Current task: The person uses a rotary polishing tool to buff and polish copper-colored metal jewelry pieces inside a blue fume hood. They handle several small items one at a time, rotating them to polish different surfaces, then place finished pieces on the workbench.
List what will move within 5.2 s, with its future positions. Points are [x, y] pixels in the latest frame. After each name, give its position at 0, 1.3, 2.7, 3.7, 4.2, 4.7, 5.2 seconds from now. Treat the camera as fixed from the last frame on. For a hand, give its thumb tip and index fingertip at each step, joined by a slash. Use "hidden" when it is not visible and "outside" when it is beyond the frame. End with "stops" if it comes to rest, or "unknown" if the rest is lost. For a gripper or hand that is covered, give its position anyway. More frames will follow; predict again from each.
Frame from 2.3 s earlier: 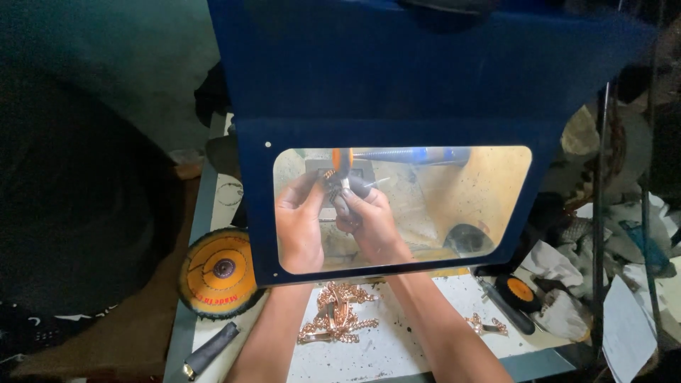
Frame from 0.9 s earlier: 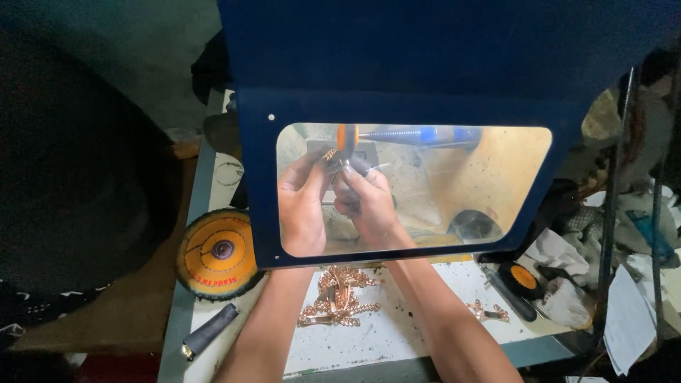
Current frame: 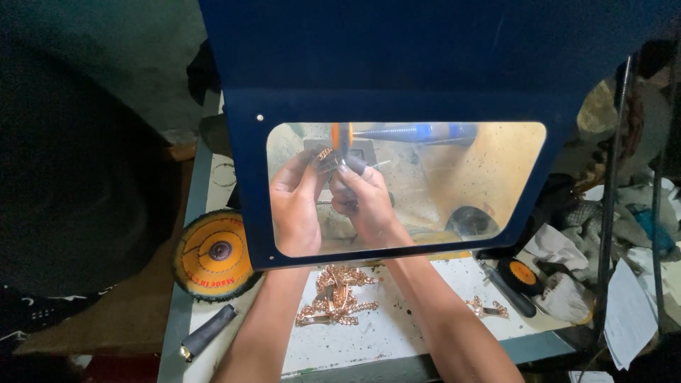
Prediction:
copper chain bracelet: [332, 159] [334, 192] [351, 176] [361, 186] [358, 201] [346, 208] [340, 187]
left hand: [324, 152]/[320, 141] [314, 161]/[305, 147] [308, 176]/[312, 166] [329, 193]/[330, 178] [348, 182]/[339, 167] [341, 180]/[335, 167] [327, 169]/[321, 149]
right hand: [337, 163]/[344, 183] [340, 212]/[326, 204] [393, 159]/[394, 153] [398, 153]/[404, 148] [361, 169]/[365, 166] [336, 177]/[344, 167] [341, 203]/[337, 205]

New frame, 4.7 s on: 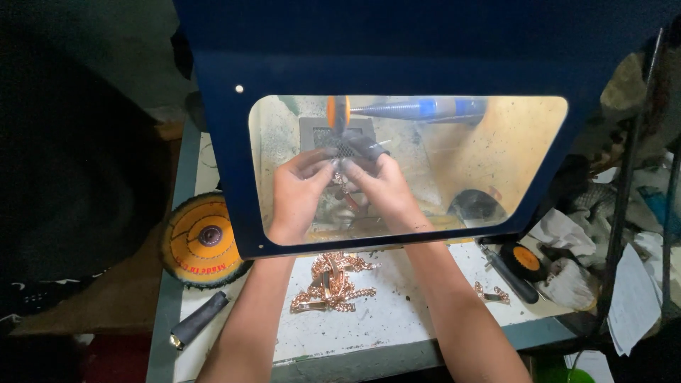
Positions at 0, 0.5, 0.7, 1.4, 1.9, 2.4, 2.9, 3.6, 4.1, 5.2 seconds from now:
copper chain bracelet: [344, 189] [338, 168] [341, 161] [340, 140] [348, 148] [336, 140] [340, 140] [339, 141] [335, 167] [215, 246]
left hand: [339, 159]/[332, 145] [324, 148]/[317, 126] [321, 139]/[312, 123] [331, 123]/[316, 120] [339, 131]/[325, 128] [327, 127]/[312, 120] [329, 121]/[319, 120] [324, 126]/[310, 123] [325, 165]/[316, 155] [197, 232]/[191, 206]
right hand: [334, 157]/[342, 145] [338, 185]/[335, 187] [345, 168]/[347, 178] [339, 142]/[345, 163] [348, 156]/[359, 173] [336, 146]/[345, 164] [343, 147]/[347, 160] [337, 146]/[346, 168] [341, 175]/[333, 174] [278, 258]/[276, 245]

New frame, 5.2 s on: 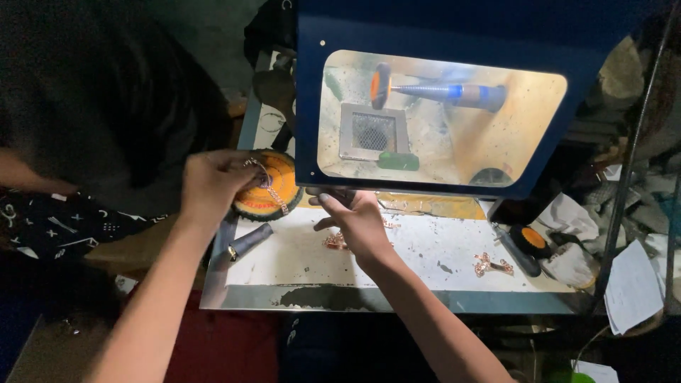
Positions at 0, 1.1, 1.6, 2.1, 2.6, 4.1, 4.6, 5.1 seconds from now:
copper chain bracelet: [268, 188] [262, 162] stops
copper chain bracelet: hidden hidden [380, 218] [373, 208] [372, 203] [373, 152] [380, 127] [377, 128]
green polishing compound bar: [398, 161] [398, 161] [398, 161] [398, 161] [382, 146] hidden [388, 169] [388, 169]
left hand: [258, 172]/[256, 152] [318, 232]/[320, 212] [366, 234]/[373, 225] [374, 210]/[365, 203] [378, 198]/[383, 185] [378, 137]/[373, 129] [373, 119]/[368, 106] [367, 129]/[361, 117]
right hand: [320, 197]/[318, 191] [377, 236]/[382, 207] [395, 223]/[401, 224] [381, 178]/[390, 161] [370, 147]/[385, 140] [357, 145]/[364, 134] [386, 129]/[385, 139] [385, 125]/[379, 138]

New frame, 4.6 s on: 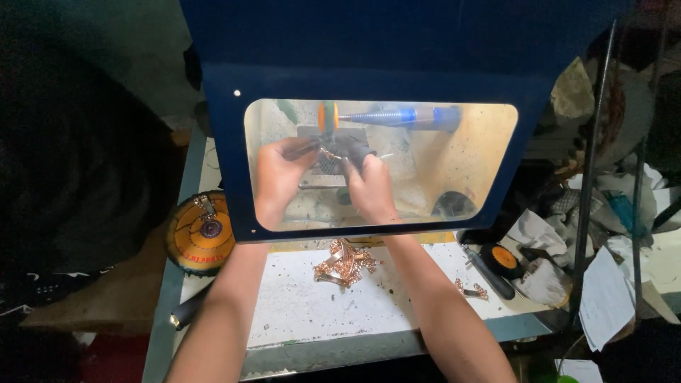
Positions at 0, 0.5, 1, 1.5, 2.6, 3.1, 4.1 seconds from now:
copper chain bracelet: [334, 156] [332, 157] [329, 162] [338, 163] [358, 173] [386, 299] outside
left hand: [326, 149]/[319, 135] [322, 159]/[314, 145] [317, 157]/[310, 147] [319, 162]/[310, 147] [351, 175]/[348, 168] [367, 305]/[371, 292] outside/[461, 372]
right hand: [340, 159]/[341, 168] [339, 155]/[335, 168] [335, 163]/[334, 180] [344, 164]/[343, 165] [362, 169]/[353, 157] [405, 293]/[392, 254] [465, 368]/[457, 375]

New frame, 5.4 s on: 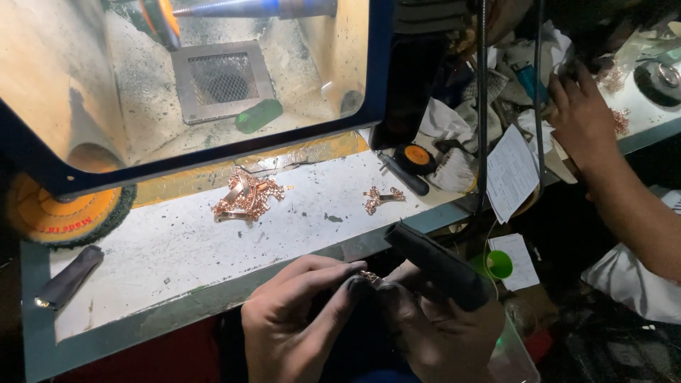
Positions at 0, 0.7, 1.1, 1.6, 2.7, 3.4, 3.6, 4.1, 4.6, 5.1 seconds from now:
copper chain bracelet: [370, 278] [363, 286] [344, 275] [345, 289] [367, 286] [354, 283] [334, 282] [322, 293] [317, 266] [321, 262]
left hand: [360, 283]/[365, 269] [344, 292]/[348, 291] [327, 288]/[325, 277] [307, 293]/[311, 283] [308, 305]/[316, 300] [313, 292]/[301, 281] [307, 298]/[299, 288] [320, 305]/[327, 289] [298, 280]/[299, 269] [324, 267]/[322, 264]
right hand: [384, 283]/[393, 270] [380, 271]/[394, 237] [343, 283]/[363, 247] [330, 301]/[361, 260] [551, 132]/[551, 113] [460, 227]/[458, 214] [361, 261]/[359, 263] [353, 265]/[354, 271] [341, 265]/[361, 245] [340, 263]/[350, 246]

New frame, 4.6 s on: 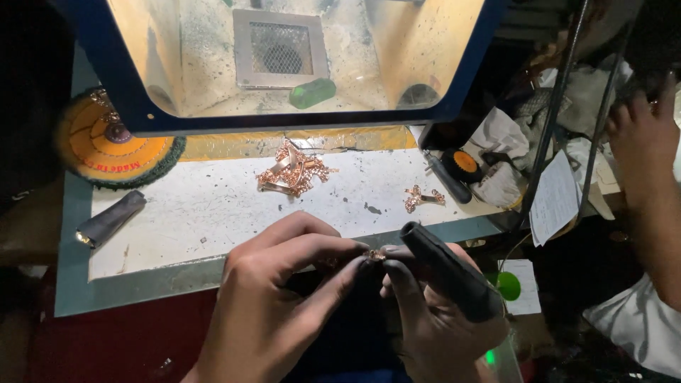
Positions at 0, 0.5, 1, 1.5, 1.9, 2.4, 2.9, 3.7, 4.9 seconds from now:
copper chain bracelet: [375, 256] [380, 253] [374, 260] [355, 265] [359, 250] [376, 247] [352, 229] [353, 221] [373, 222]
left hand: [364, 267]/[365, 257] [386, 259]/[382, 256] [354, 272]/[358, 260] [324, 270]/[314, 260] [326, 251]/[332, 218] [350, 253]/[356, 239] [325, 239]/[332, 226] [300, 219]/[311, 193] [350, 229]/[361, 210]
right hand: [392, 261]/[415, 244] [398, 258]/[409, 243] [397, 261]/[403, 241] [395, 261]/[401, 211] [390, 248]/[388, 189] [402, 249]/[405, 192] [375, 226]/[376, 184] [380, 230]/[384, 193] [397, 226]/[417, 190]

